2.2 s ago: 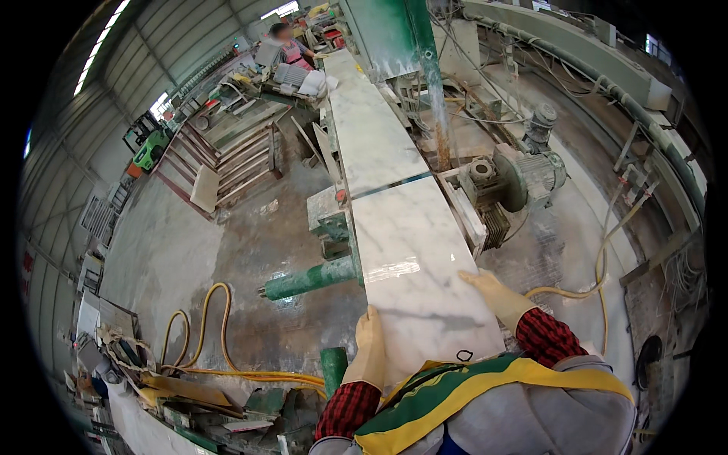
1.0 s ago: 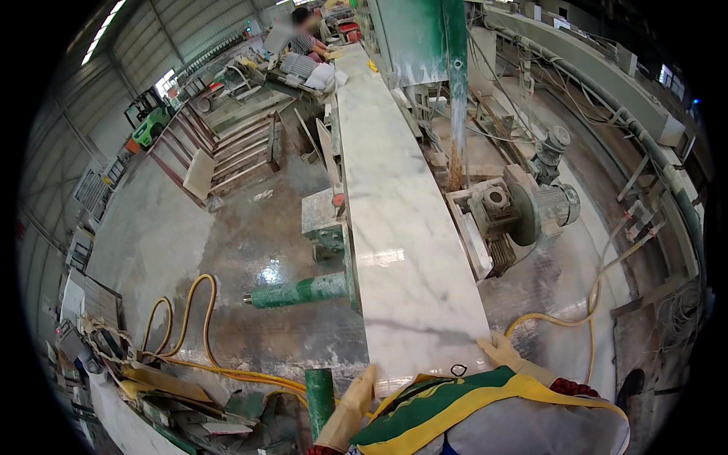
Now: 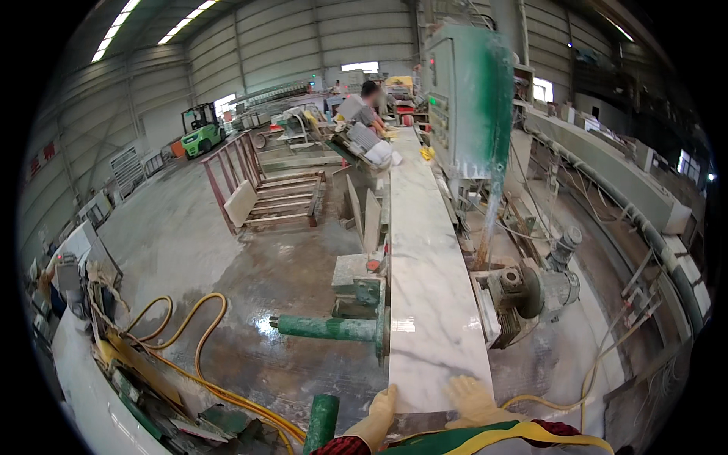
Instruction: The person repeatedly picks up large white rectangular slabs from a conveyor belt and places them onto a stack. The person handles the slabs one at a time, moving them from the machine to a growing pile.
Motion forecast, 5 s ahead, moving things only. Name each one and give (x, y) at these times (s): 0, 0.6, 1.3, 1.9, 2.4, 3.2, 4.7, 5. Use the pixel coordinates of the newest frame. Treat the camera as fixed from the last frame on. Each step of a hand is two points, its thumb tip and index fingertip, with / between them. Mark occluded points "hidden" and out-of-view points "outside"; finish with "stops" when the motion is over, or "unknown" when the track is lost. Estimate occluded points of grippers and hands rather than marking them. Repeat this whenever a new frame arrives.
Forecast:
white marble slab with dark vein: (435, 328) (436, 321) (434, 318) (432, 314) (430, 311) (432, 309) (426, 305) (429, 301)
left hand: (397, 385)/(393, 390) (326, 409)/(321, 402) outside outside outside outside outside outside
right hand: (450, 422)/(448, 386) (448, 393)/(435, 376) (447, 393)/(432, 372) (444, 385)/(430, 366) (446, 382)/(430, 362) (447, 377)/(430, 356) (434, 360)/(422, 345) (437, 363)/(422, 345)

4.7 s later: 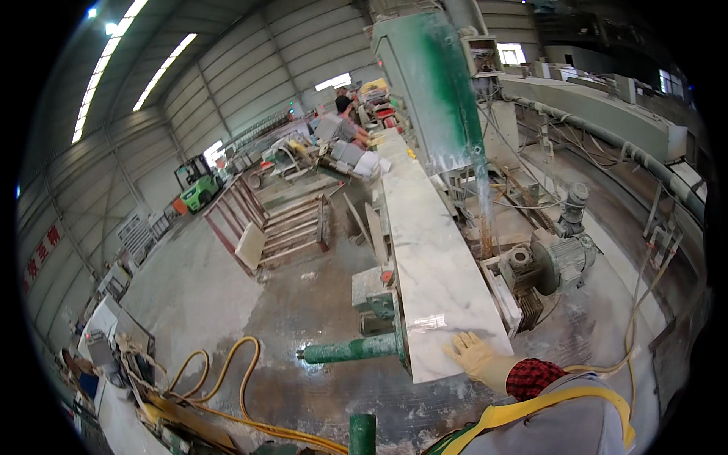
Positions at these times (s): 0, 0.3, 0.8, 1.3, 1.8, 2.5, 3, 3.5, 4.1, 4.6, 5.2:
right hand: (463, 359)/(448, 347) (466, 361)/(448, 346) (464, 365)/(444, 344) (473, 353)/(456, 336) (469, 357)/(454, 335) (453, 368)/(443, 343) (445, 367)/(438, 342) (450, 413)/(437, 396) outside outside outside

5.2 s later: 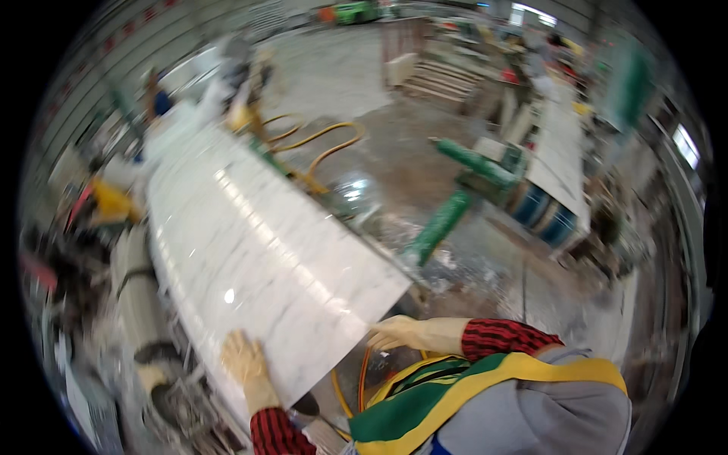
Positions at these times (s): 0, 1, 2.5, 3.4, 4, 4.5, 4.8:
white marble slab with faint veins: (305, 318) (292, 328) (322, 315) (319, 319) (313, 323) stops
left hand: (256, 343)/(237, 332) (255, 352)/(237, 341) (258, 353)/(239, 345) (261, 355)/(240, 347) (261, 359)/(242, 351) stops
right hand: (369, 324)/(368, 337) (370, 333)/(375, 340) (354, 344)/(370, 352) (361, 343)/(359, 360) (364, 348)/(362, 364) stops

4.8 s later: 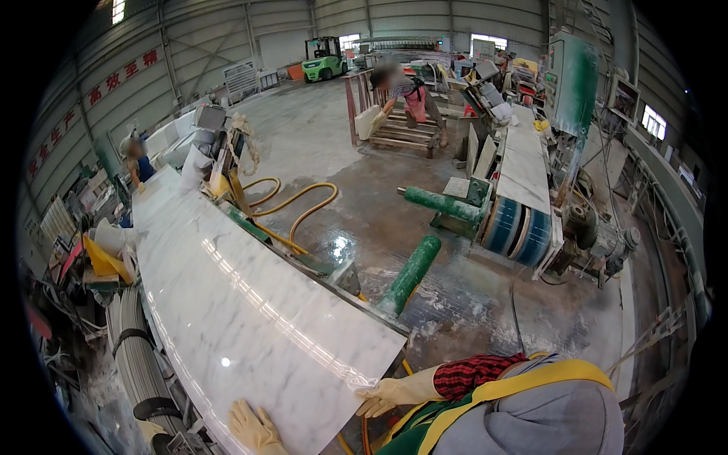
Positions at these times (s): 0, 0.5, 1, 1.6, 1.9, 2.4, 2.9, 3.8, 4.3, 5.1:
white marble slab with faint veins: (307, 375) (307, 377) (308, 378) (320, 374) (323, 382) (359, 323) (462, 215) (506, 255) (513, 242) (517, 243)
left hand: (260, 410)/(242, 403) (261, 412)/(242, 405) (262, 413)/(242, 405) (237, 394)/(227, 395) (241, 416)/(226, 418) (260, 375)/(252, 383) (411, 227)/(405, 246) (473, 251)/(463, 267) (477, 243)/(467, 255) (483, 240)/(476, 252)
right hand: (358, 392)/(358, 406) (360, 394)/(358, 405) (360, 395)/(360, 409) (363, 399)/(361, 411) (372, 409)/(364, 418) (412, 344)/(403, 349) (497, 212)/(494, 215) (534, 246)/(538, 255) (539, 259)/(542, 252) (543, 259)/(543, 267)

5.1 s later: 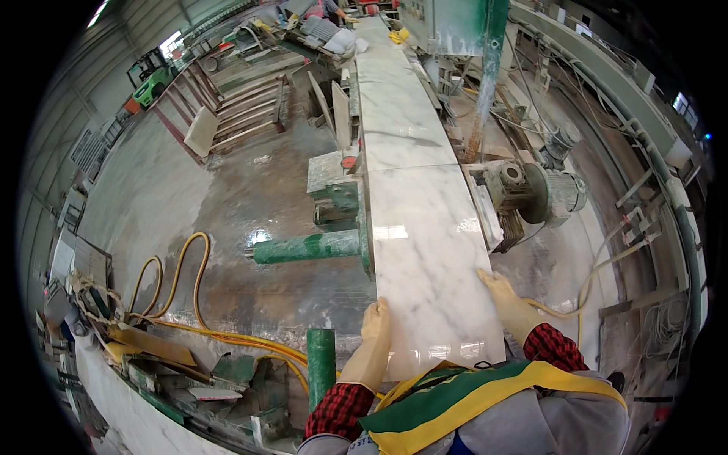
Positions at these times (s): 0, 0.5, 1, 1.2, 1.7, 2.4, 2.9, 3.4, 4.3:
white marble slab with faint veins: (432, 267) (424, 264) (426, 256) (427, 249) (428, 253) (427, 246) (425, 244) (421, 233) (414, 230)
left hand: (382, 298)/(380, 305) (379, 297)/(378, 305) (373, 322)/(379, 327) (396, 351)/(401, 346) (386, 328)/(390, 331) (387, 312)/(384, 311) (274, 404)/(267, 397) outside outside
right hand: (479, 280)/(482, 276) (475, 267)/(478, 273) (485, 282)/(484, 287) (489, 308)/(489, 314) (487, 296)/(485, 301) (445, 329)/(427, 305) (448, 318)/(429, 293) (439, 299)/(429, 277) (444, 295)/(426, 276)

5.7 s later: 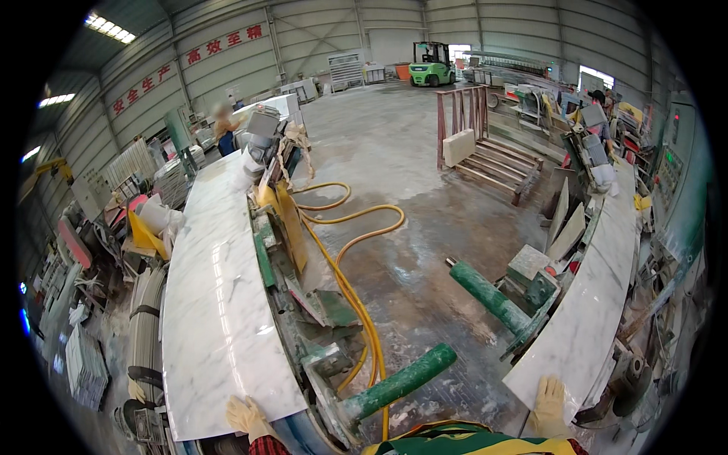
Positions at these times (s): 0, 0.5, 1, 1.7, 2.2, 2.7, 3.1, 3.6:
white marble slab with faint veins: (571, 347) (576, 348) (580, 347) (582, 340) stops
left hand: (245, 401)/(231, 398) (249, 394)/(238, 392) (259, 399)/(247, 391) (258, 402)/(247, 395) (255, 405)/(245, 399) (259, 401)/(249, 396) (273, 397)/(263, 391) (285, 398)/(278, 393)
right hand: (532, 414)/(547, 378) (535, 414)/(549, 380) (521, 399)/(535, 378) (525, 385)/(534, 369) (563, 419)/(579, 405) (529, 371)/(539, 356) (517, 358)/(528, 348) (541, 380)/(552, 364)

